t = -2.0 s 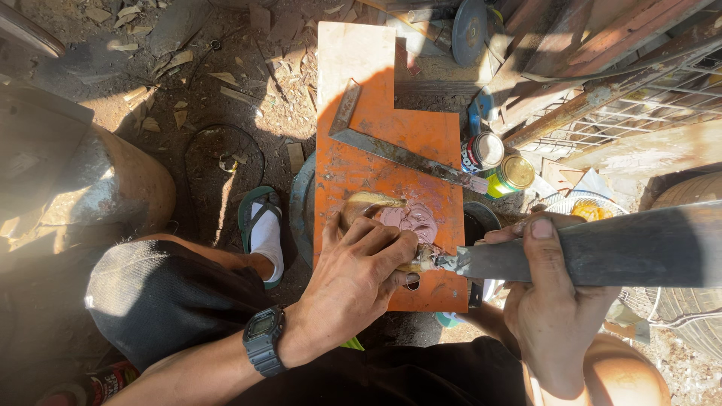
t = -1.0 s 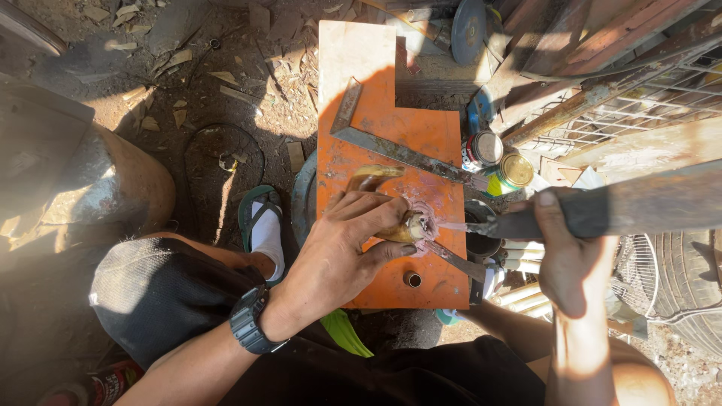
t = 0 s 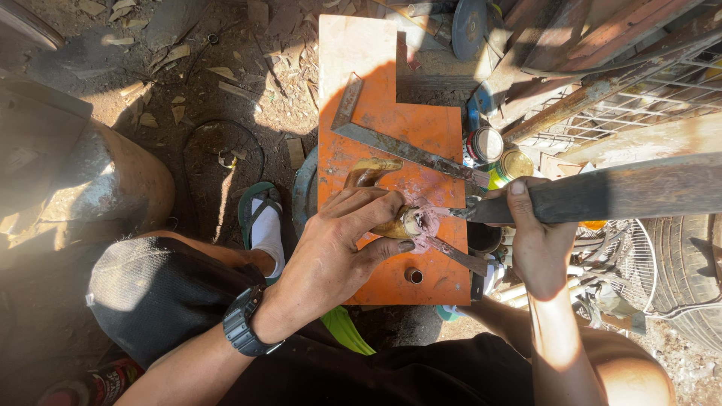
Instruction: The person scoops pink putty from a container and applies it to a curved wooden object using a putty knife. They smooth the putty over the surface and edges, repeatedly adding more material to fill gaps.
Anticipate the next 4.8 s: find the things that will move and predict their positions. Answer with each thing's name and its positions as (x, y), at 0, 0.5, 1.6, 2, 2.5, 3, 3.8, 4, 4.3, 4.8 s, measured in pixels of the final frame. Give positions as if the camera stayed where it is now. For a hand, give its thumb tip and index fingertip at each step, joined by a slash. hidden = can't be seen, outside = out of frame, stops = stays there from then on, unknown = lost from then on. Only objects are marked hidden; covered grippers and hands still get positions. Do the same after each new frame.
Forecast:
curved wooden handle: (387, 220) (388, 220) (356, 189) (356, 196) (355, 200) (353, 199) (403, 226) (407, 212) (401, 202) (386, 189)
long steel machete blade: (604, 194) (597, 191) (607, 228) (601, 231) (601, 238) (597, 248) (603, 251) (622, 257) (619, 274) (611, 280)
left hand: (403, 250)/(400, 217) (407, 247)/(402, 213) (406, 251)/(409, 220) (406, 259)/(412, 231) (405, 259)/(412, 239) (395, 255)/(412, 230) (414, 265)/(425, 221) (413, 262)/(432, 225) (415, 258)/(423, 219) (410, 246)/(418, 214)
right hand: (517, 187)/(508, 182) (512, 192)/(507, 189) (606, 202)/(612, 195) (571, 205)/(568, 203) (544, 218)/(548, 212) (577, 222)/(568, 226) (664, 217)/(629, 228) (657, 216)/(632, 222) (664, 248)/(645, 252) (657, 261)/(636, 264)

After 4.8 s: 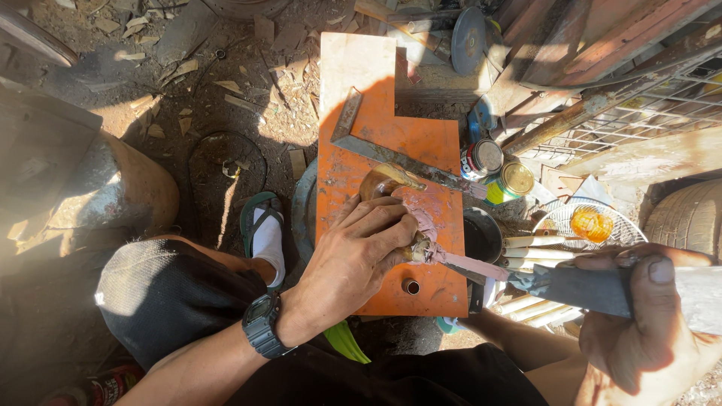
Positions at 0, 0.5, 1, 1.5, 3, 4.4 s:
curved wooden handle: (386, 198) (372, 200) (362, 209) (353, 199) (379, 205) (363, 194)
long steel machete blade: (609, 291) (598, 290) (602, 284) (601, 274) (594, 211) (609, 241)
left hand: (409, 255)/(418, 223) (401, 262)/(414, 235) (399, 267)/(407, 241) (381, 251)/(396, 231) (383, 233)/(387, 179) (380, 243)/(399, 218)
right hand: (654, 273)/(634, 276) (612, 269)/(604, 275) (559, 256)/(551, 255) (598, 250)/(593, 249) (504, 211)/(497, 205) (544, 213)/(542, 208)

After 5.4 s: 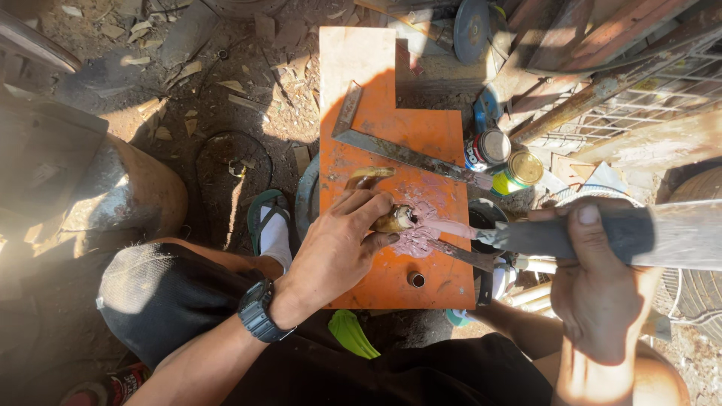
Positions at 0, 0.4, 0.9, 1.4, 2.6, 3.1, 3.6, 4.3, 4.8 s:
curved wooden handle: (385, 214) (384, 215) (385, 212) (369, 193) (366, 189) (387, 204) (382, 198) (355, 183) (380, 202)
long steel machete blade: (615, 237) (615, 247) (607, 252) (625, 239) (661, 197) (661, 207) (652, 200) (639, 199) (656, 217)
left hand: (389, 236)/(390, 210) (393, 240)/(392, 218) (392, 236)/(393, 208) (388, 225)/(388, 204) (377, 217)/(371, 202) (400, 231)/(392, 204) (390, 224)/(385, 205) (380, 227)/(389, 205) (379, 222)/(380, 202)
right hand: (589, 213)/(586, 213) (594, 224)/(592, 227) (609, 230)/(599, 237) (577, 212)/(567, 207) (599, 171)/(567, 173) (588, 185)/(568, 180) (595, 179)/(585, 174) (544, 181)/(528, 184) (662, 189)/(669, 171)

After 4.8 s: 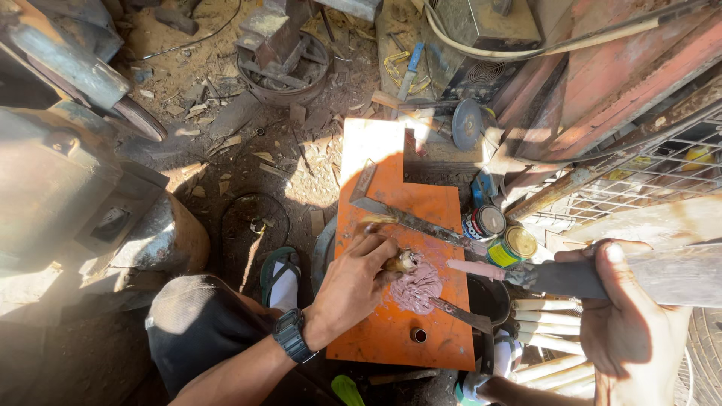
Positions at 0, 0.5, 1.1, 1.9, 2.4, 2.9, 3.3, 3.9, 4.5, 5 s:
curved wooden handle: (393, 255) (412, 264) (393, 249) (395, 254) (388, 248) (386, 260) stops
long steel machete blade: (615, 277) (607, 275) (592, 268) (582, 268) (581, 269) (597, 271) (585, 266) (596, 274) (593, 260) (592, 279)
left hand: (390, 272)/(393, 254) (410, 295)/(418, 267) (395, 277)/(397, 251) (397, 282)/(399, 254) (397, 280)/(394, 246) (390, 283)/(388, 262) stops
right hand: (616, 255)/(620, 242) (581, 255)/(573, 254) (501, 261)/(496, 254) (481, 271)/(474, 264) (518, 261)/(503, 264) (585, 254)/(569, 260) (522, 255)/(507, 260) (569, 253)/(565, 253) (528, 255)/(524, 256) (563, 258)/(551, 261)

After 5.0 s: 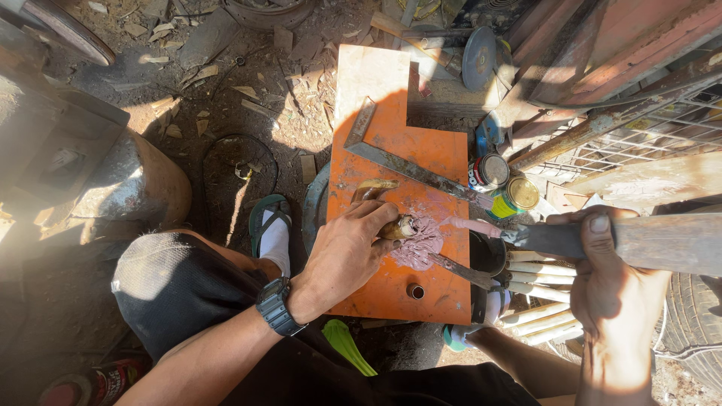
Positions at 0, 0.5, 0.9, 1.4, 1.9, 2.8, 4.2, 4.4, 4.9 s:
curved wooden handle: (390, 221) (391, 222) (393, 226) (395, 230) (398, 233) (373, 213) (427, 226) (433, 229) (440, 265)
long steel machete blade: (620, 241) (616, 231) (622, 247) (620, 252) (610, 248) (599, 241) (609, 232) (592, 236) (625, 277)
left hand: (391, 244)/(393, 220) (390, 244)/(393, 221) (393, 246)/(398, 222) (400, 251)/(402, 226) (406, 257)/(407, 232) (392, 257)/(402, 239) (442, 267)/(441, 234) (452, 275)/(457, 241) (450, 300)/(433, 281)
right hand: (590, 217)/(574, 220) (566, 209)/(552, 212) (650, 222)/(640, 223) (677, 227)/(642, 233) (623, 224)/(606, 223) (527, 224)/(515, 223) (578, 217)/(561, 220) (562, 218)/(546, 218) (612, 265)/(587, 253)

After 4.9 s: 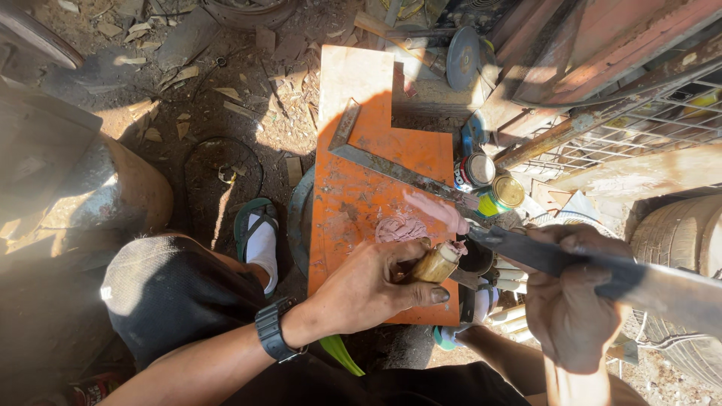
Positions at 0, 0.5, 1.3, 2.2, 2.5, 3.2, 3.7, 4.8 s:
curved wooden handle: (430, 267) (417, 270) (393, 243) (397, 237) (396, 237) (373, 212) (372, 223) (399, 239)
long steel machete blade: (609, 276) (553, 316) (559, 309) (610, 288) (608, 287) (606, 274) (595, 260) (611, 252)
left hand: (441, 302)/(423, 283) (435, 287)/(428, 273) (412, 242)/(409, 231) (413, 267)/(398, 251) (409, 267)/(401, 233) (407, 270)/(409, 242) (408, 283)/(418, 254) (411, 270)/(409, 244)
right hand: (597, 264)/(573, 252) (522, 315)/(515, 289) (540, 308)/(536, 301) (613, 280)/(604, 276) (616, 275)/(601, 273) (608, 254)/(597, 266) (538, 241)/(535, 239) (617, 228)/(620, 225)

